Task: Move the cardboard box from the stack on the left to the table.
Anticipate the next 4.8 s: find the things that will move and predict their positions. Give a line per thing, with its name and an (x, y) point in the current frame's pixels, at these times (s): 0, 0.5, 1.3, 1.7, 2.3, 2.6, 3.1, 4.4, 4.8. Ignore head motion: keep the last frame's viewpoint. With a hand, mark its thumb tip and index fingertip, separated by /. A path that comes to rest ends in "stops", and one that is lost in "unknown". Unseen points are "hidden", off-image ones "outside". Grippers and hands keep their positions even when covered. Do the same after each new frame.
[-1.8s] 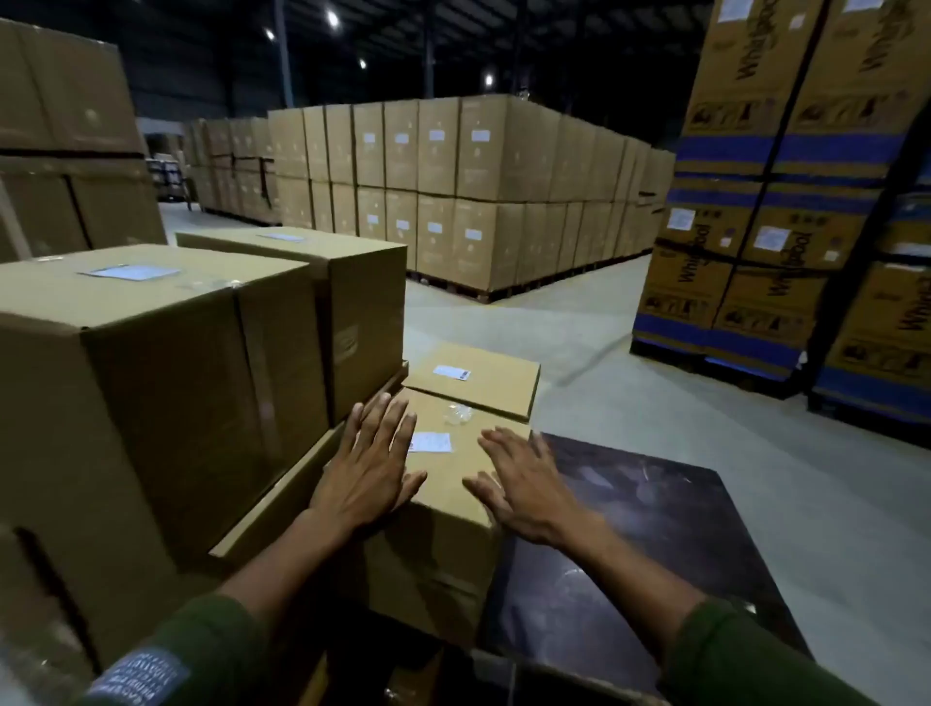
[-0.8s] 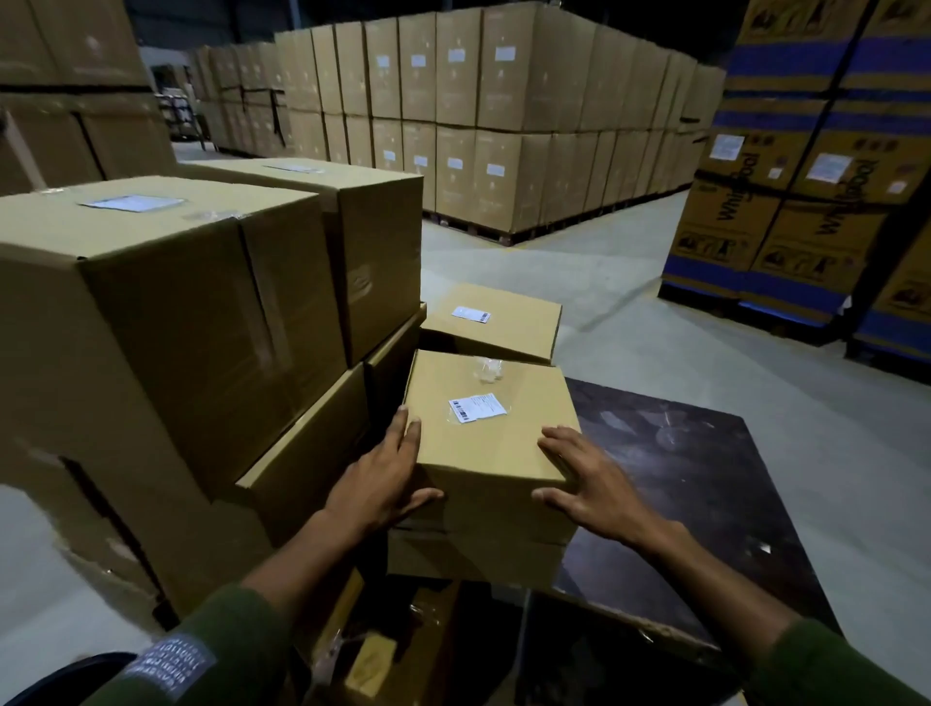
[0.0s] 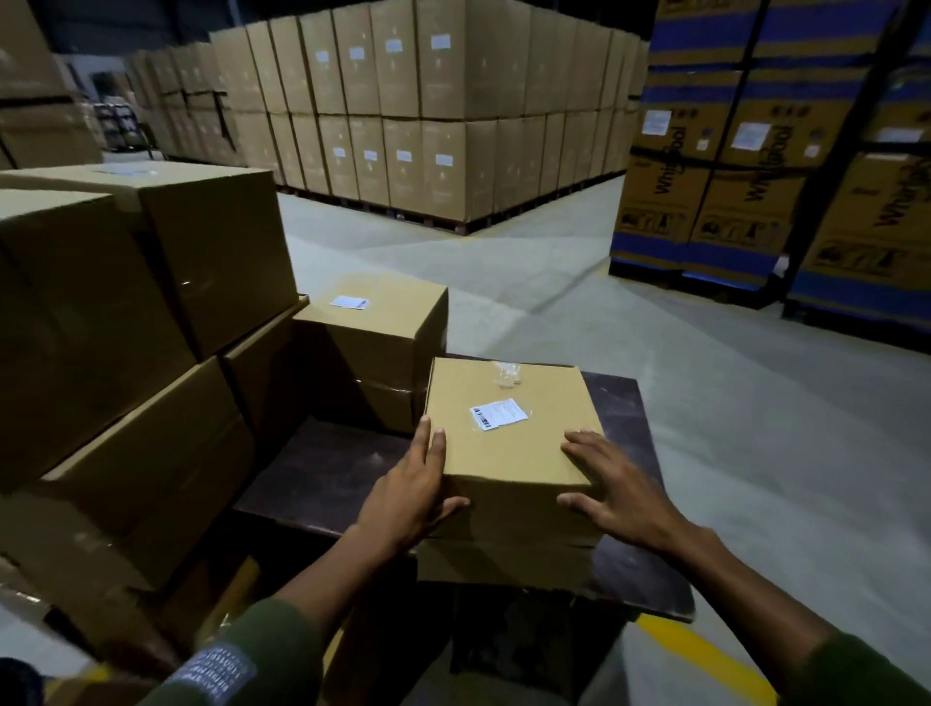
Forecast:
small cardboard box with a tape scrap: (511, 463) (526, 453) (533, 464) stops
white barcode label: (499, 415) (528, 400) (517, 403) (523, 396) (525, 380) (534, 398) (538, 390) (552, 388) (419, 396)
left hand: (468, 497)/(438, 426) (495, 476)/(464, 409) (491, 472)/(465, 405) (493, 473)/(467, 405) (485, 485)/(454, 417) (486, 483)/(456, 417) (485, 484)/(457, 419) (486, 472)/(461, 405) (353, 514)/(308, 456)
right hand: (559, 494)/(565, 437) (579, 451)/(585, 433) (526, 414)/(515, 387) (528, 411)/(524, 378) (527, 381)/(520, 392) (535, 393)/(530, 407) (541, 389)/(536, 401) (554, 391)/(550, 399) (426, 409)/(417, 405)

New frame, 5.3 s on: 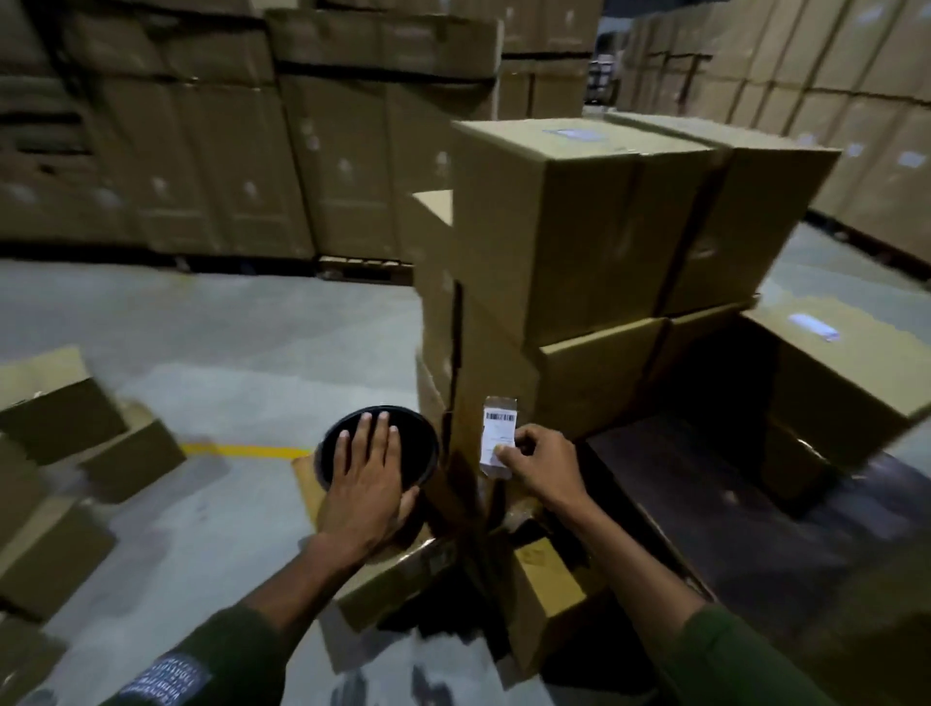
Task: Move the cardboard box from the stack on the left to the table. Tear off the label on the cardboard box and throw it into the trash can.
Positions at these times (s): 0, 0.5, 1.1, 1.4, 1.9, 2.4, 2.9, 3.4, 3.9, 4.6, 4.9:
small cardboard box with a tape scrap: (866, 626) (866, 626) (866, 626) (866, 626) (866, 626) outside outside outside outside outside outside
white barcode label: (498, 435) (367, 418) hidden hidden hidden hidden hidden hidden hidden hidden hidden
left hand: (404, 507)/(384, 442) (302, 474)/(280, 440) (402, 493)/(391, 431) (542, 522)/(539, 443) (835, 628)/(847, 525) outside outside outside outside (902, 441)/(919, 390) (799, 398)/(821, 348)
right hand: (499, 451)/(503, 450) (377, 407)/(386, 403) (461, 447)/(457, 447) (631, 489)/(620, 457) outside outside outside outside outside outside (891, 408)/(913, 392)

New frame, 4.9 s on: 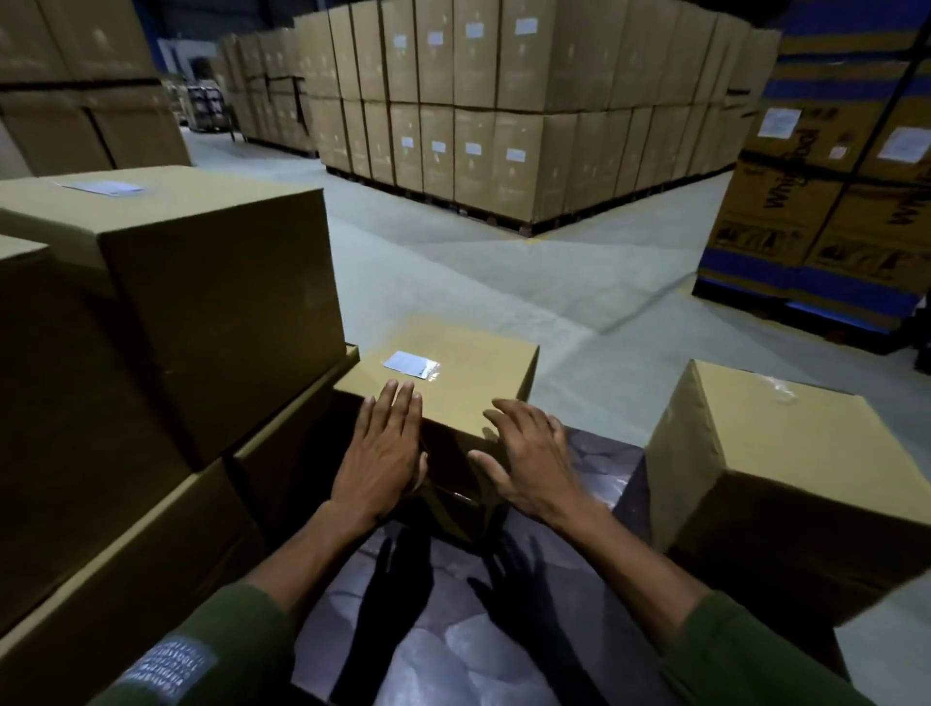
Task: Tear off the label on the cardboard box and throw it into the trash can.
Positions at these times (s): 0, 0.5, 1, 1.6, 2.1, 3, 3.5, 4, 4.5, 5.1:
small plain cardboard box: (444, 415) (481, 427) (498, 479) (486, 538) (513, 535) stops
white barcode label: (412, 365) (444, 384) (458, 447) (466, 565) (457, 554) (475, 539) (431, 549) (444, 544) (442, 554) (465, 607)
left hand: (414, 467)/(407, 402) (412, 456)/(398, 396) (442, 548)/(410, 471) outside/(395, 620) outside/(386, 630) outside/(385, 628) (411, 705)/(382, 632) (406, 703)/(381, 639) (407, 705)/(381, 639) outside/(380, 639)
right hand: (476, 451)/(489, 416) (525, 455)/(527, 414) (559, 542)/(568, 487) (619, 698)/(618, 611) (475, 580)/(482, 521) (482, 558)/(489, 531) (437, 554)/(468, 568) (452, 544)/(483, 559) (450, 552)/(479, 565) (472, 592)/(498, 612)

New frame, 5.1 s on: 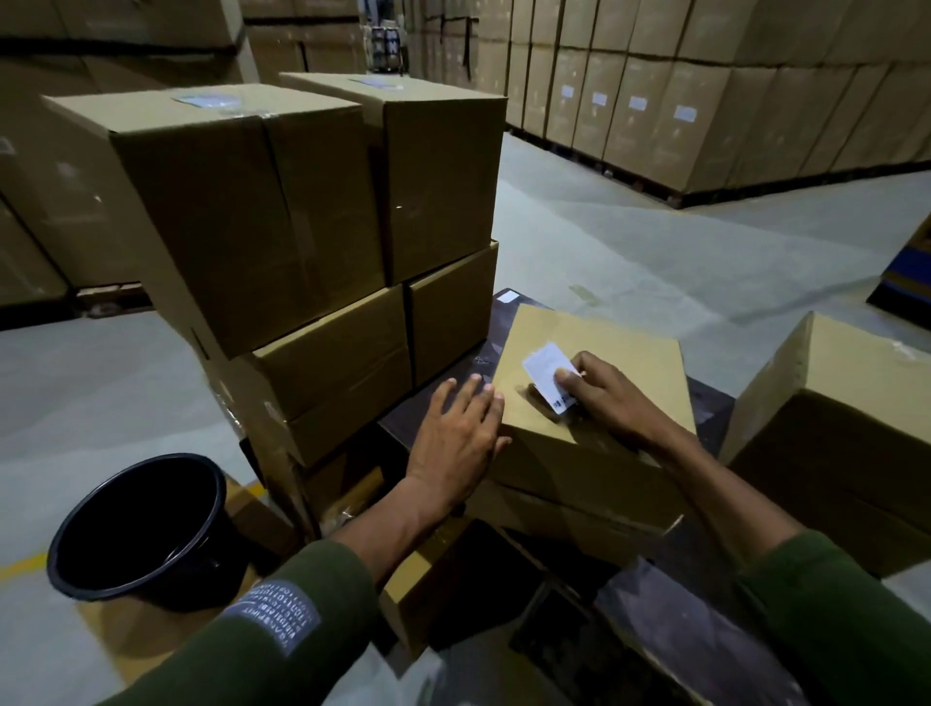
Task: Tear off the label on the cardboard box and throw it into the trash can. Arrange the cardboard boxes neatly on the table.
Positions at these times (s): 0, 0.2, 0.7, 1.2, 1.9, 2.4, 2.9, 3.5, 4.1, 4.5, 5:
small cardboard box with a tape scrap: (841, 434) (841, 434) (841, 434) (841, 434) (841, 434) (841, 434) (841, 434) (841, 434) (841, 434) (841, 434) (870, 382)
small plain cardboard box: (582, 437) (582, 437) (582, 437) (582, 437) (582, 437) (582, 437) (582, 437) (612, 393) (644, 362) (658, 350) (690, 351)
white barcode label: (551, 377) (591, 382) (354, 422) (104, 479) (87, 538) hidden hidden hidden hidden hidden hidden
left hand: (501, 440)/(489, 395) (505, 434)/(498, 384) (287, 496)/(257, 436) (53, 555)/(14, 508) (47, 550)/(24, 508) (242, 527)/(232, 468) (462, 472)/(460, 401) (553, 389)/(566, 344) (600, 337)/(620, 297) (629, 340)/(645, 298) (653, 346)/(671, 304)
right hand: (559, 369)/(572, 389) (596, 377)/(599, 391) (375, 427)/(377, 424) (124, 476)/(128, 476) (127, 488)/(126, 491) (290, 480)/(282, 467) (539, 443)/(528, 414) (630, 408)/(646, 369) (667, 360)/(678, 331) (710, 336)/(716, 323) (847, 372)/(848, 370)

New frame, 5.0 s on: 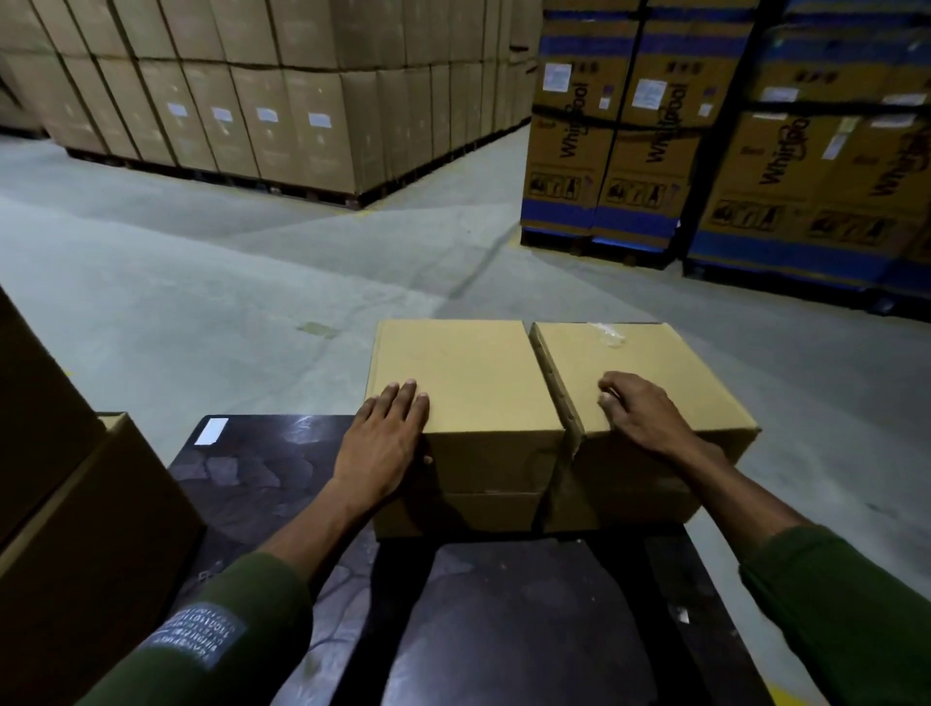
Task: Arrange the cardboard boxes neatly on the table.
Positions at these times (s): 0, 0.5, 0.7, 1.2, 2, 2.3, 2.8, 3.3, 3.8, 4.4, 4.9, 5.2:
small plain cardboard box: (463, 422) (471, 420) (470, 422) (475, 401) stops
left hand: (428, 453)/(420, 392) (429, 460)/(422, 400) (432, 466)/(424, 404) (440, 463)/(433, 387) (188, 593)/(126, 528) outside unknown
right hand: (603, 395)/(599, 387) (602, 397)/(599, 388) (601, 397)/(598, 392) (602, 397)/(599, 389) (297, 461)/(290, 426) (5, 609)/outside unknown

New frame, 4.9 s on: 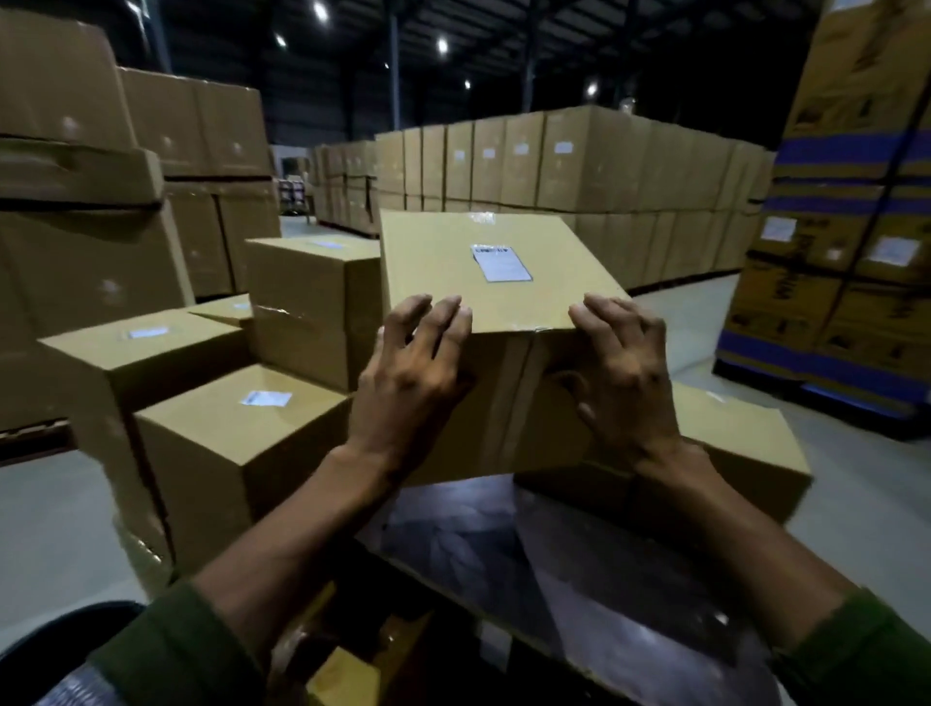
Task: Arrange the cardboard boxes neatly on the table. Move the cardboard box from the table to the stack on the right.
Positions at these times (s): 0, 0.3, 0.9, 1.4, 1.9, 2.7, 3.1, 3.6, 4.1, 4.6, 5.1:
taped cardboard box: (502, 342) (521, 458) (518, 512) (526, 504) (529, 512) (535, 516) stops
white barcode label: (500, 263) (517, 380) (523, 463) (533, 455) (541, 461) (541, 467) (538, 468) (542, 444) (525, 442) (531, 447) (525, 454)
left hand: (461, 371)/(451, 308) (483, 490)/(479, 420) (499, 558)/(499, 511) (529, 544)/(503, 517) (529, 539)/(511, 514) (488, 508)/(471, 477) stops
right hand: (566, 374)/(583, 306) (572, 479)/(583, 416) (576, 562)/(576, 508) (581, 486)/(593, 477) (582, 489)/(605, 471) (539, 471)/(549, 452) (540, 480)/(550, 462) (545, 449)/(549, 438) (524, 441)/(519, 442) (532, 447)/(525, 446) (526, 452)/(520, 453)

